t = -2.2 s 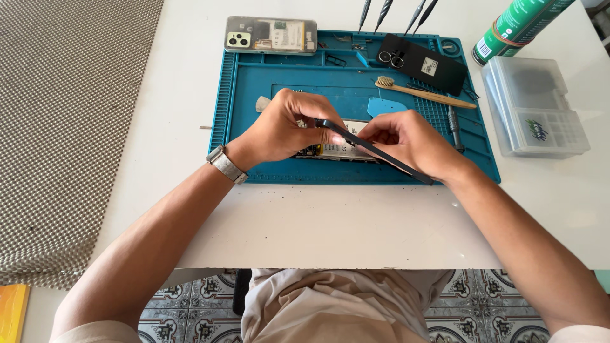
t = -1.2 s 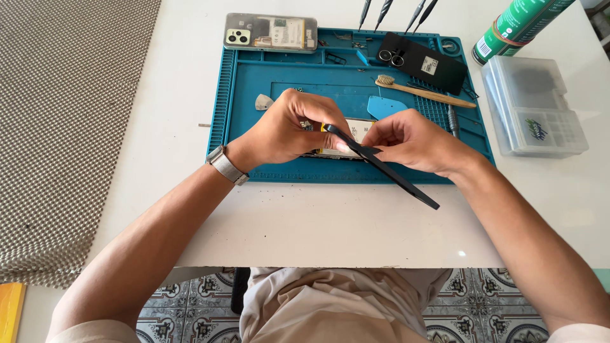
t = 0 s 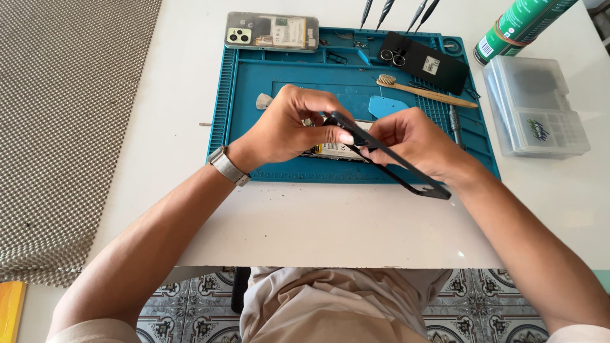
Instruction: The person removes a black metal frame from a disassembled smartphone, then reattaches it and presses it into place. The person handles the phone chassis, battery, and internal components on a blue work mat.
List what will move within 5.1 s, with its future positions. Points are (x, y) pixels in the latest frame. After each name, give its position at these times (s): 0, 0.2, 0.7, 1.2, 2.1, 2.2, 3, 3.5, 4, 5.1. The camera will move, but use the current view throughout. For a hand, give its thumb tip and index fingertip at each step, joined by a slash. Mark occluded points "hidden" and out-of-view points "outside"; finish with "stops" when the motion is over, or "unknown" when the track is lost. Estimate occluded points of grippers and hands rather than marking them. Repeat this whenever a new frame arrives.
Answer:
black phone frame: (386, 156) (385, 156) (386, 156) (389, 155) (386, 159) (384, 158) (361, 141) (359, 143) stops
left hand: (348, 138)/(356, 128) (349, 136)/(357, 125) (345, 137)/(352, 125) (345, 138)/(350, 127) (345, 139)/(350, 129) (345, 135)/(352, 121) (356, 123)/(364, 111) stops
right hand: (368, 159)/(361, 150) (368, 159)/(359, 149) (365, 149)/(359, 148) (369, 145)/(363, 139) (368, 151)/(358, 142) (367, 150)/(359, 144) (368, 125)/(357, 120) stops

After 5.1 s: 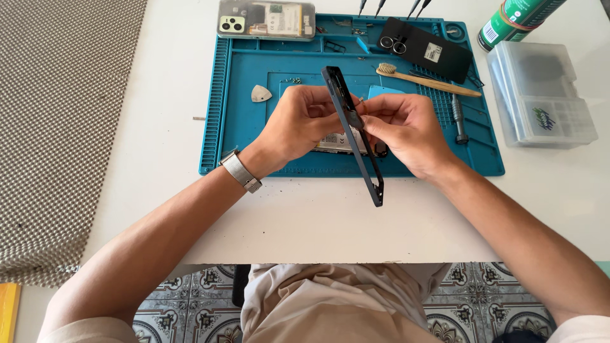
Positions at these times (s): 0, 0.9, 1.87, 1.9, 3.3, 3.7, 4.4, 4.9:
black phone frame: (354, 135) (386, 130) (378, 137) (377, 137) (368, 126) (366, 126) (371, 143) (370, 144)
left hand: (352, 119)/(359, 107) (338, 101)/(341, 88) (335, 113)/(338, 108) (335, 113)/(338, 109) (323, 116)/(323, 106) (322, 120)/(320, 107) (329, 143)/(322, 137) (330, 146)/(320, 140)
right hand: (362, 121)/(355, 113) (364, 132)/(354, 134) (371, 119)/(358, 124) (372, 119)/(358, 123) (386, 113)/(383, 103) (394, 118)/(389, 107) (380, 121)/(378, 113) (374, 123)/(372, 114)

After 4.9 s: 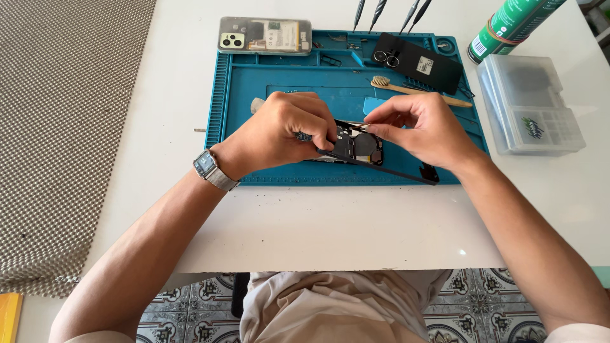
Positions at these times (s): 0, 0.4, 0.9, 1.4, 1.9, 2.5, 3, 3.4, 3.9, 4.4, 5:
black phone frame: (367, 152) (367, 149) (365, 148) (367, 148) (366, 148) (366, 148) (368, 148) (368, 149) (368, 150) (382, 152) (378, 165)
left hand: (328, 154)/(318, 148) (328, 154)/(317, 147) (328, 156)/(316, 149) (329, 157)/(315, 148) (332, 155)/(319, 151) (333, 156)/(319, 150) (334, 155)/(319, 150) (333, 155)/(320, 148) (330, 154)/(319, 147) (337, 149)/(334, 137) (334, 163)/(346, 148)
right hand: (371, 131)/(369, 122) (374, 127)/(370, 120) (367, 132)/(363, 125) (370, 132)/(367, 124) (369, 131)/(367, 124) (369, 131)/(368, 125) (371, 131)/(368, 125) (371, 133)/(369, 127) (373, 135)/(369, 129) (371, 140)/(365, 119) (364, 148)/(359, 135)

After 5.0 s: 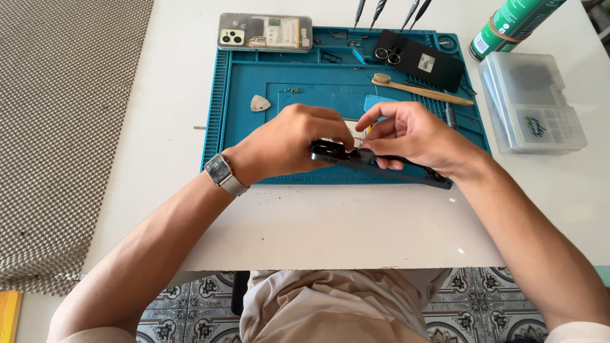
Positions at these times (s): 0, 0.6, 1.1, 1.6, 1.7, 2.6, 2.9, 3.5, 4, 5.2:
black phone frame: (379, 164) (380, 168) (379, 157) (372, 130) (369, 121) (373, 142) (374, 146) (379, 149) (378, 151) (378, 143)
left hand: (335, 162)/(347, 147) (327, 167)/(354, 148) (339, 158)/(347, 148) (340, 146)/(342, 134) (337, 139)/(336, 131) (338, 160)/(340, 140) (340, 162)/(344, 144) (344, 167)/(346, 158) (342, 167)/(344, 158) (338, 159)/(346, 148)
right hand: (366, 147)/(360, 134) (364, 147)/(356, 139) (374, 144)/(356, 141) (415, 71)/(369, 115) (433, 62)/(377, 108) (367, 149)/(362, 148) (366, 157)/(361, 156) (372, 171)/(358, 158) (372, 186)/(369, 170) (381, 162)/(358, 160)

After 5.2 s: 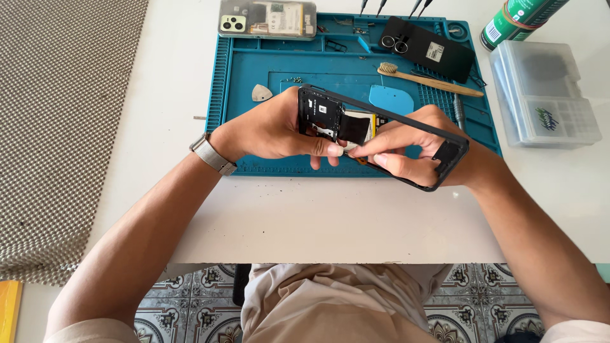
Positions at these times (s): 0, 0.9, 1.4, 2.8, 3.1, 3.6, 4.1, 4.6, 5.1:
black phone frame: (381, 137) (381, 82) (381, 70) (392, 71) (386, 70) (389, 68) (387, 59) (368, 64) (368, 90)
left hand: (340, 153)/(348, 142) (340, 115)/(346, 120) (341, 105)/(343, 119) (345, 105)/(352, 119) (343, 99)/(347, 118) (345, 102)/(351, 124) (343, 104)/(350, 115) (337, 102)/(337, 103) (338, 117)/(330, 114)
right hand: (384, 156)/(360, 154) (367, 129)/(366, 123) (372, 119)/(366, 118) (373, 124)/(375, 117) (375, 122)/(373, 113) (374, 119)/(370, 115) (375, 116)/(373, 111) (383, 116)/(427, 33) (375, 125)/(400, 52)

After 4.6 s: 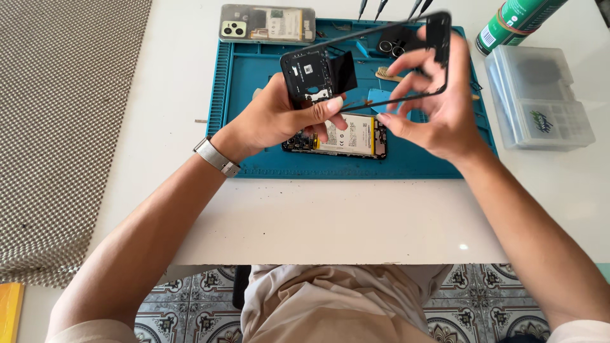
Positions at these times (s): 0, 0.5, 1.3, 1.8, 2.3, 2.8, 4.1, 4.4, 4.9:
black phone frame: (367, 67) (367, 93) (348, 115) (347, 115) (344, 121) (340, 126) (334, 128) stops
left hand: (337, 104)/(337, 105) (338, 119)/(330, 116) (296, 150)/(305, 79) (293, 148)/(298, 80) (289, 153)/(294, 88) (286, 168)/(291, 92) (290, 165)/(297, 99) stops
right hand: (382, 118)/(425, 37) (374, 127)/(398, 55) (351, 153)/(371, 92) (344, 156)/(368, 88) (343, 159)/(362, 93) (341, 167)/(358, 101) (321, 152)/(326, 145) stops

